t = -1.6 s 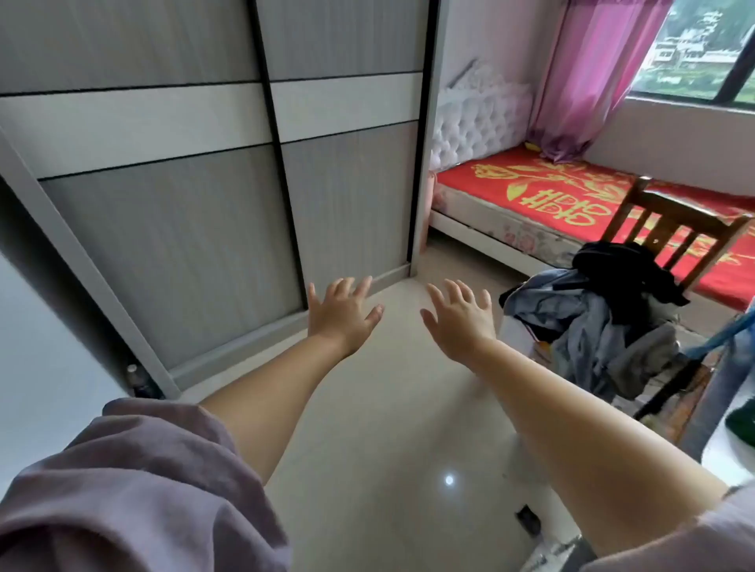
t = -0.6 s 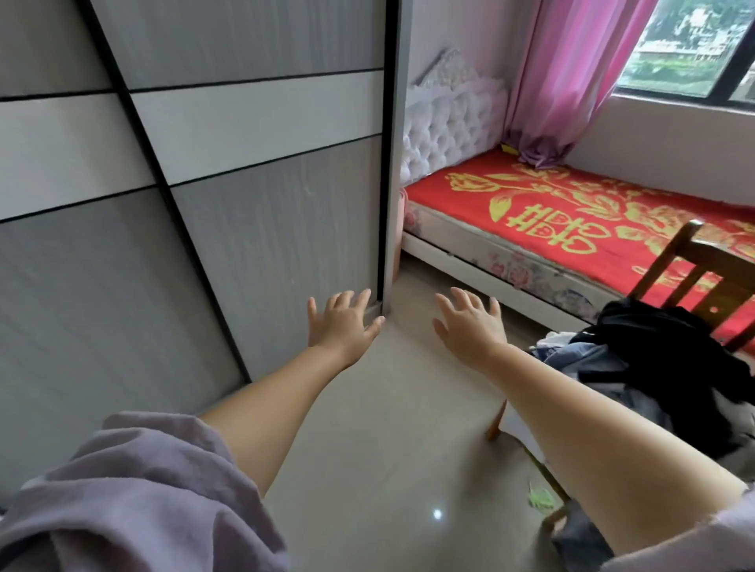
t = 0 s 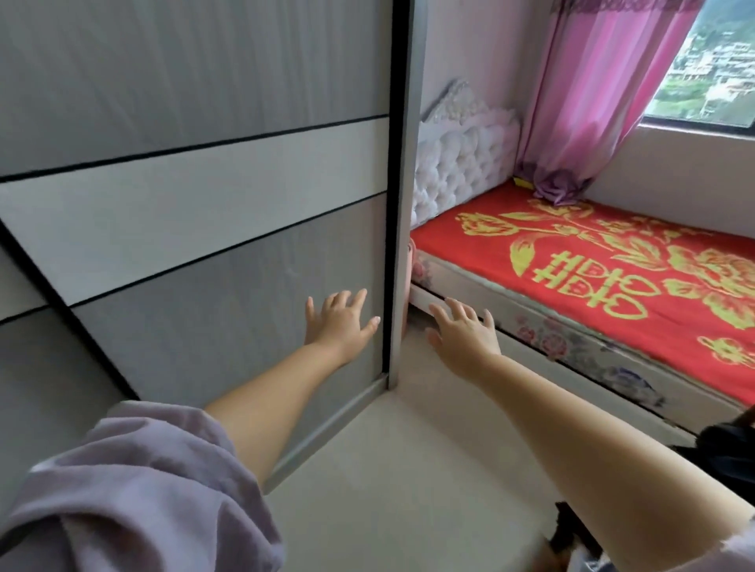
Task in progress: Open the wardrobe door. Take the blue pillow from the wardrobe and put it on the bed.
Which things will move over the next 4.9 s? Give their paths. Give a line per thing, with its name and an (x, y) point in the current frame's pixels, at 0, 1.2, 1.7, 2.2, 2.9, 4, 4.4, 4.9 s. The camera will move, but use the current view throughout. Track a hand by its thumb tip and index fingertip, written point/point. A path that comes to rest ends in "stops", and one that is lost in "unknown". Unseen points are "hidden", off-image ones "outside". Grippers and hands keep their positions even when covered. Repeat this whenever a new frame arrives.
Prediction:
gray sliding wardrobe door: (242, 200) (283, 135) (285, 167) (219, 183) (32, 226) outside outside outside
left hand: (375, 315)/(361, 287) (388, 139)/(389, 138) (382, 147)/(382, 138) (339, 165)/(335, 153) (222, 201)/(215, 188) (64, 240)/(58, 221) (196, 243)/(186, 234) (278, 254)/(272, 247)
right hand: (430, 328)/(431, 307) (387, 167)/(387, 167) (382, 176)/(384, 172) (343, 189)/(345, 183) (232, 223)/(236, 219) (122, 275)/(90, 256) (221, 252)/(222, 247) (322, 255)/(318, 239)

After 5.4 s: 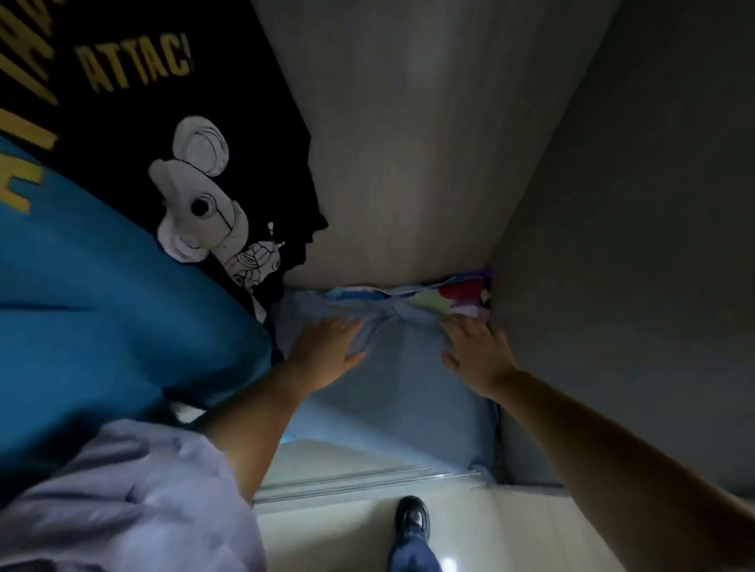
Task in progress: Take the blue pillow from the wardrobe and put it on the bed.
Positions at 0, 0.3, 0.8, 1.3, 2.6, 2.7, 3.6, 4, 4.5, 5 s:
blue pillow: (389, 383) (389, 383) (376, 386) (372, 412) (523, 527) outside outside outside outside outside
left hand: (365, 351)/(360, 321) (363, 344)/(364, 318) (361, 344)/(366, 308) (350, 372)/(344, 355) (455, 444)/(463, 400) (515, 532)/(535, 477) unknown
right hand: (440, 349)/(442, 314) (411, 343)/(416, 319) (405, 356)/(417, 320) (403, 379)/(410, 363) outside outside unknown

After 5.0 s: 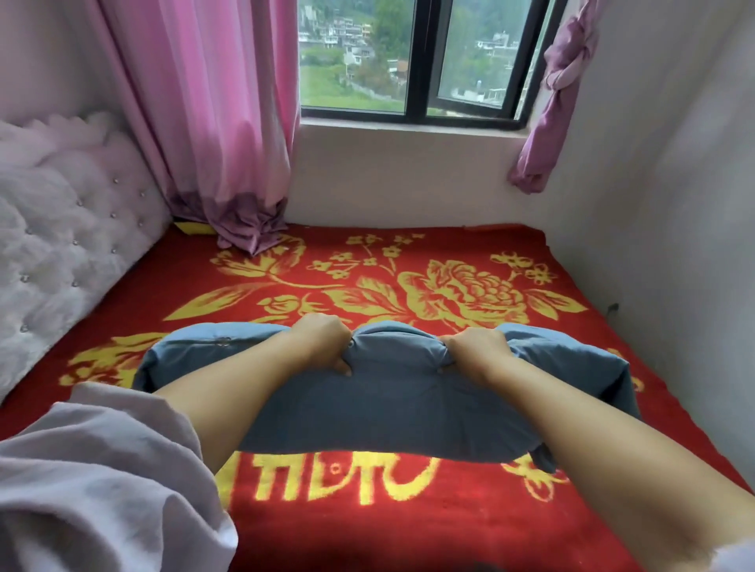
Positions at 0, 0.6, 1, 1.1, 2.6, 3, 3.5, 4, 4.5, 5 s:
blue pillow: (389, 393) (335, 313) (349, 295) (346, 293) (278, 227) (270, 213) (225, 192) (230, 200) (207, 196) (191, 223)
left hand: (349, 374)/(334, 350) (306, 294)/(292, 282) (317, 281)/(308, 277) (316, 282)/(305, 277) (256, 221)/(242, 222) (242, 204)/(229, 205) (201, 187)/(187, 188) (212, 196)/(197, 201) (181, 192)/(163, 195) (146, 216)/(133, 221)
right hand: (444, 354)/(444, 346) (364, 277)/(366, 273) (375, 264)/(373, 266) (371, 261)/(370, 263) (288, 196)/(280, 195) (273, 176)/(270, 176) (231, 160)/(227, 160) (229, 174)/(223, 172) (198, 168)/(193, 166) (165, 195)/(159, 195)

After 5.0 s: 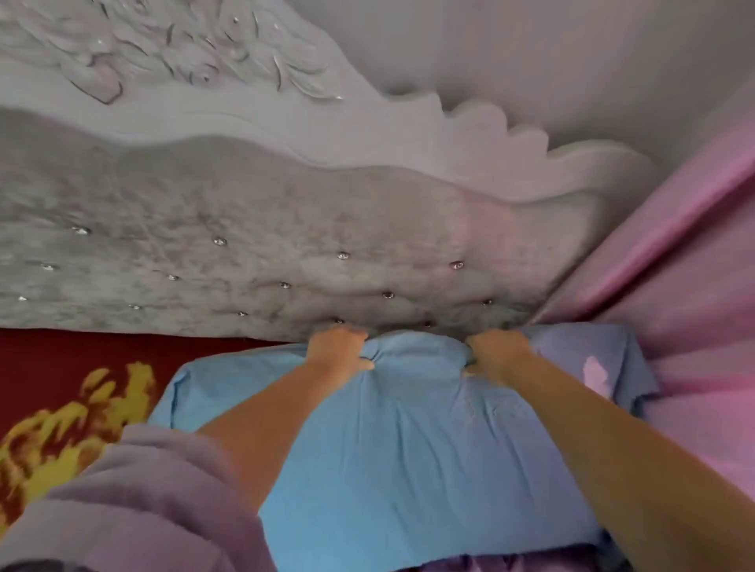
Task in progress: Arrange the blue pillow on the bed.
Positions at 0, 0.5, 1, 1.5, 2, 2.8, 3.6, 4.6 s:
blue pillow: (419, 442) (405, 453) (405, 459) (411, 453) (398, 450) stops
left hand: (370, 363)/(355, 343) (287, 431)/(255, 411) (266, 417)/(223, 419) (288, 427)/(241, 419) (352, 378)/(331, 341) (320, 300)/(324, 253) (433, 455)/(475, 389) (43, 447)/(73, 357)
right hand: (461, 367)/(468, 347) (478, 422)/(490, 393) (557, 415)/(562, 426) (560, 411)/(561, 418) (505, 391)/(515, 356) (496, 300)/(502, 244) outside/(623, 524) (194, 531)/(248, 458)

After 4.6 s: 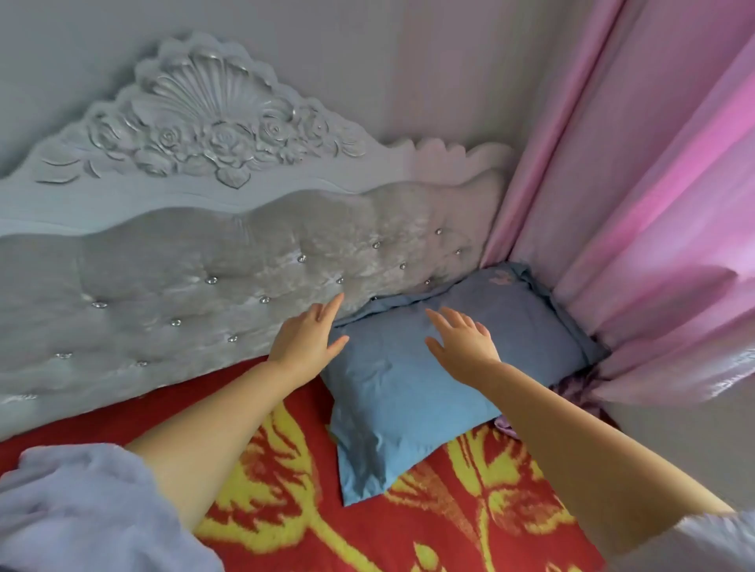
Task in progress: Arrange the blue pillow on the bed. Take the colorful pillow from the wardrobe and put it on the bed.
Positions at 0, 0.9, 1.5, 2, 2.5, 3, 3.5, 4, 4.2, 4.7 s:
left hand: (345, 336)/(338, 294) (475, 502)/(478, 439) outside/(137, 510) outside outside unknown
right hand: (429, 336)/(430, 308) (543, 561)/(545, 502) outside/(225, 516) outside outside unknown

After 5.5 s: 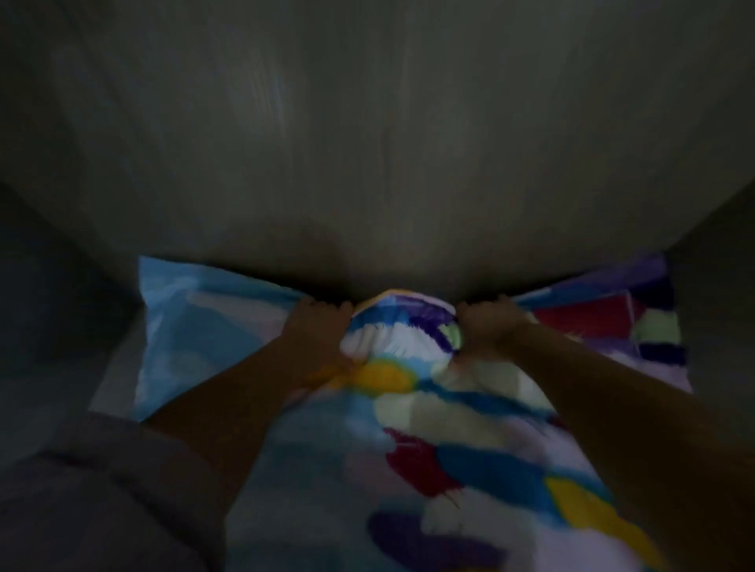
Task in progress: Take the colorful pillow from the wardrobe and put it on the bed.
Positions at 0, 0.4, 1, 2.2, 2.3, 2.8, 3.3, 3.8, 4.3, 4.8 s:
colorful patterned pillow: (401, 430) outside hidden hidden hidden hidden hidden hidden hidden outside
left hand: (353, 366)/(342, 312) (305, 476)/(273, 366) unknown
right hand: (447, 360)/(456, 318) (551, 444)/(581, 391) unknown

